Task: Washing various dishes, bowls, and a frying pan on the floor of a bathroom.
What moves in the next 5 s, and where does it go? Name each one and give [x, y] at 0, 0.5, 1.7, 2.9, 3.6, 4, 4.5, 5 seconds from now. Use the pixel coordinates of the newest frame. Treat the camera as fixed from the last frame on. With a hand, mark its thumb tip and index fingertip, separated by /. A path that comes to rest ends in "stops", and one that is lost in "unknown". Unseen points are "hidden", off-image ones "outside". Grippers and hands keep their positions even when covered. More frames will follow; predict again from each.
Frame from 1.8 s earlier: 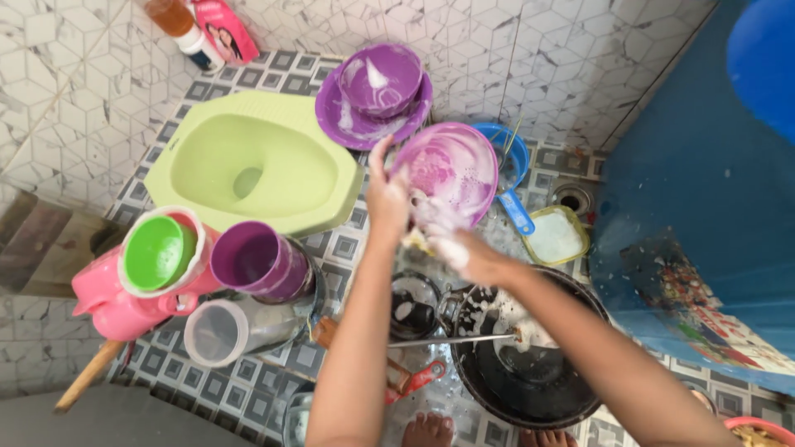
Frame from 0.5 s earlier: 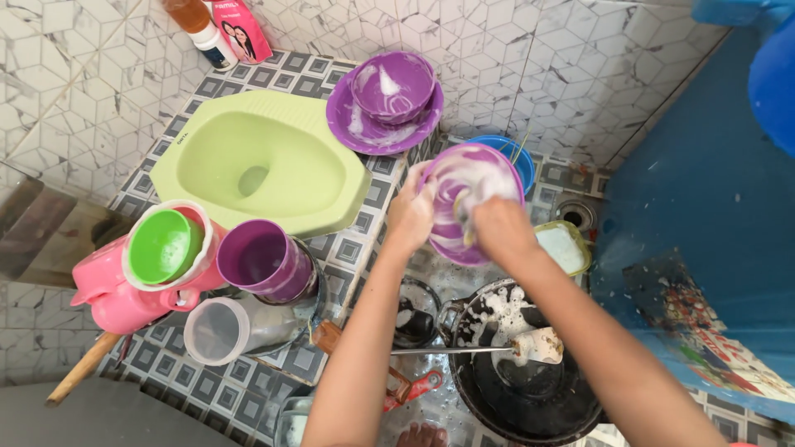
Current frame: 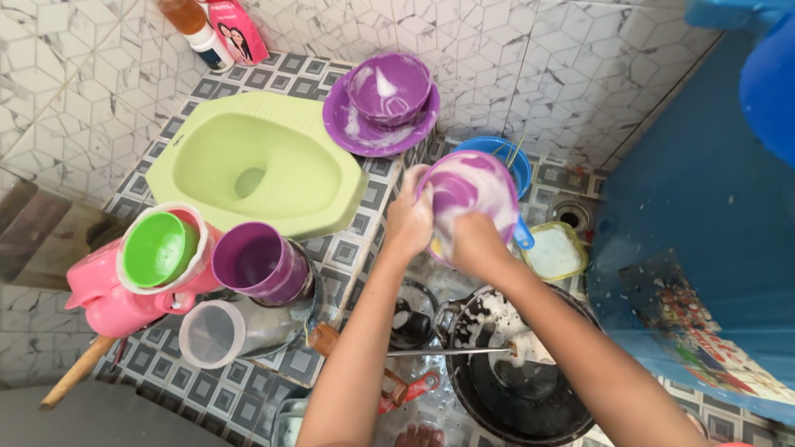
purple plastic bowl: [468, 206] [472, 210] [479, 202] [463, 205] [479, 206] [470, 208] [452, 214] [468, 222]
soapy yellow sponge: [445, 236] [452, 209] [464, 202] [468, 219] [453, 224] [458, 225] [458, 252] [517, 207]
left hand: [428, 182]/[423, 165] [433, 177]/[433, 162] [447, 177]/[446, 155] [435, 177]/[447, 168] [449, 176]/[449, 166] [436, 173]/[438, 166] [419, 179]/[430, 180] [436, 214]/[427, 191]
right hand: [448, 235]/[451, 223] [450, 223]/[447, 196] [450, 210]/[455, 182] [472, 232]/[478, 220] [440, 216]/[444, 201] [454, 230]/[443, 205] [439, 256]/[444, 241] [499, 187]/[496, 190]

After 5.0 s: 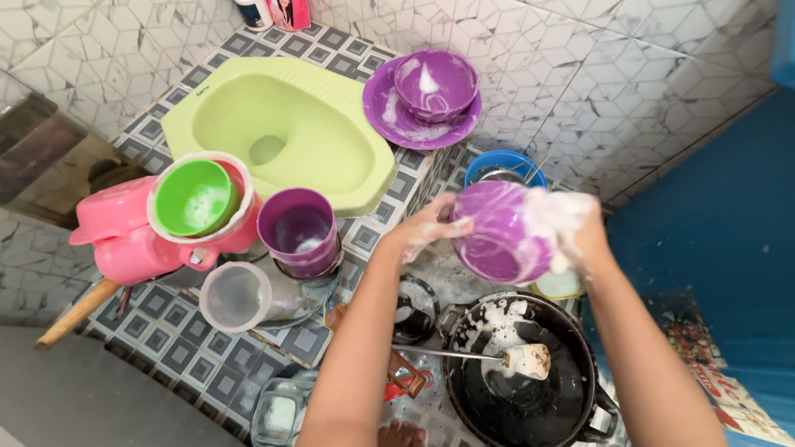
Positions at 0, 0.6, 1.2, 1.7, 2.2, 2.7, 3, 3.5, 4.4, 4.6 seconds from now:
purple plastic bowl: [501, 231] [516, 206] [502, 207] [526, 212] [512, 205] [501, 219] [507, 202] [492, 186] [551, 209] [515, 165]
soapy yellow sponge: [554, 223] [565, 173] [536, 188] [590, 211] [575, 214] [555, 198] [557, 240] [506, 213] [574, 168] [586, 159]
left hand: [475, 217]/[460, 193] [510, 206]/[516, 188] [487, 176]/[489, 184] [504, 185]/[500, 193] [464, 170]/[475, 196] [488, 186]/[484, 201] [447, 177]/[462, 183] [438, 157]/[455, 176] [555, 209]/[541, 208] [549, 214]/[541, 207]
right hand: [540, 202]/[535, 204] [544, 165]/[545, 143] [526, 174]/[521, 160] [574, 172]/[555, 172] [579, 176]/[551, 170] [559, 187]/[544, 182] [570, 199]/[544, 192] [492, 203]/[494, 183] [580, 165]/[557, 166] [559, 159]/[551, 147]

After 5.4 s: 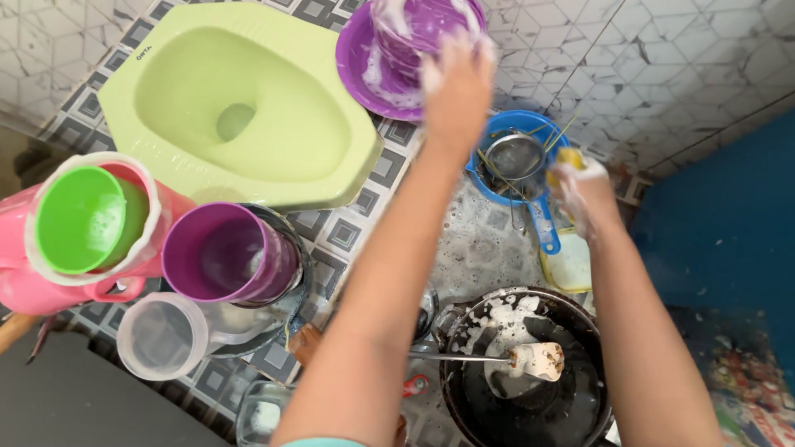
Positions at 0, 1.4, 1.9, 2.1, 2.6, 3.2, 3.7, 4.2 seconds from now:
soapy yellow sponge: [569, 168] [554, 215] [558, 235] [570, 264] [590, 197] [567, 200] [549, 202] [594, 215]
metal mesh strainer: [514, 156] [553, 168] [511, 173] [513, 182] [528, 191] [557, 224] [521, 212] [539, 218]
left hand: [474, 82]/[480, 42] [529, 234]/[524, 226] [522, 203]/[523, 199] [515, 212]/[518, 210] [522, 207]/[516, 217] [525, 232]/[515, 237] [509, 218]/[517, 217] [494, 223]/[506, 234]
right hand: [554, 167]/[556, 164] [530, 199]/[518, 203] [546, 221]/[535, 216] [567, 261]/[571, 256] [570, 206]/[584, 190] [550, 195]/[554, 176] [545, 202]/[542, 163] [629, 152]/[546, 152]

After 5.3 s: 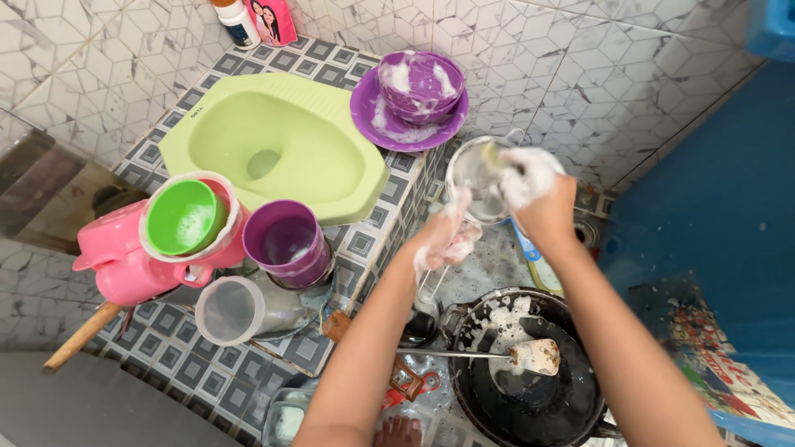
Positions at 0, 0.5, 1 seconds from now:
soapy yellow sponge: [511, 169] [491, 179] [497, 201]
metal mesh strainer: [484, 180] [489, 174] [470, 160]
left hand: [466, 200]/[477, 229] [459, 188]/[473, 198] [451, 176]/[469, 197]
right hand: [498, 190]/[492, 171] [487, 181]/[486, 166] [482, 211]/[476, 197]

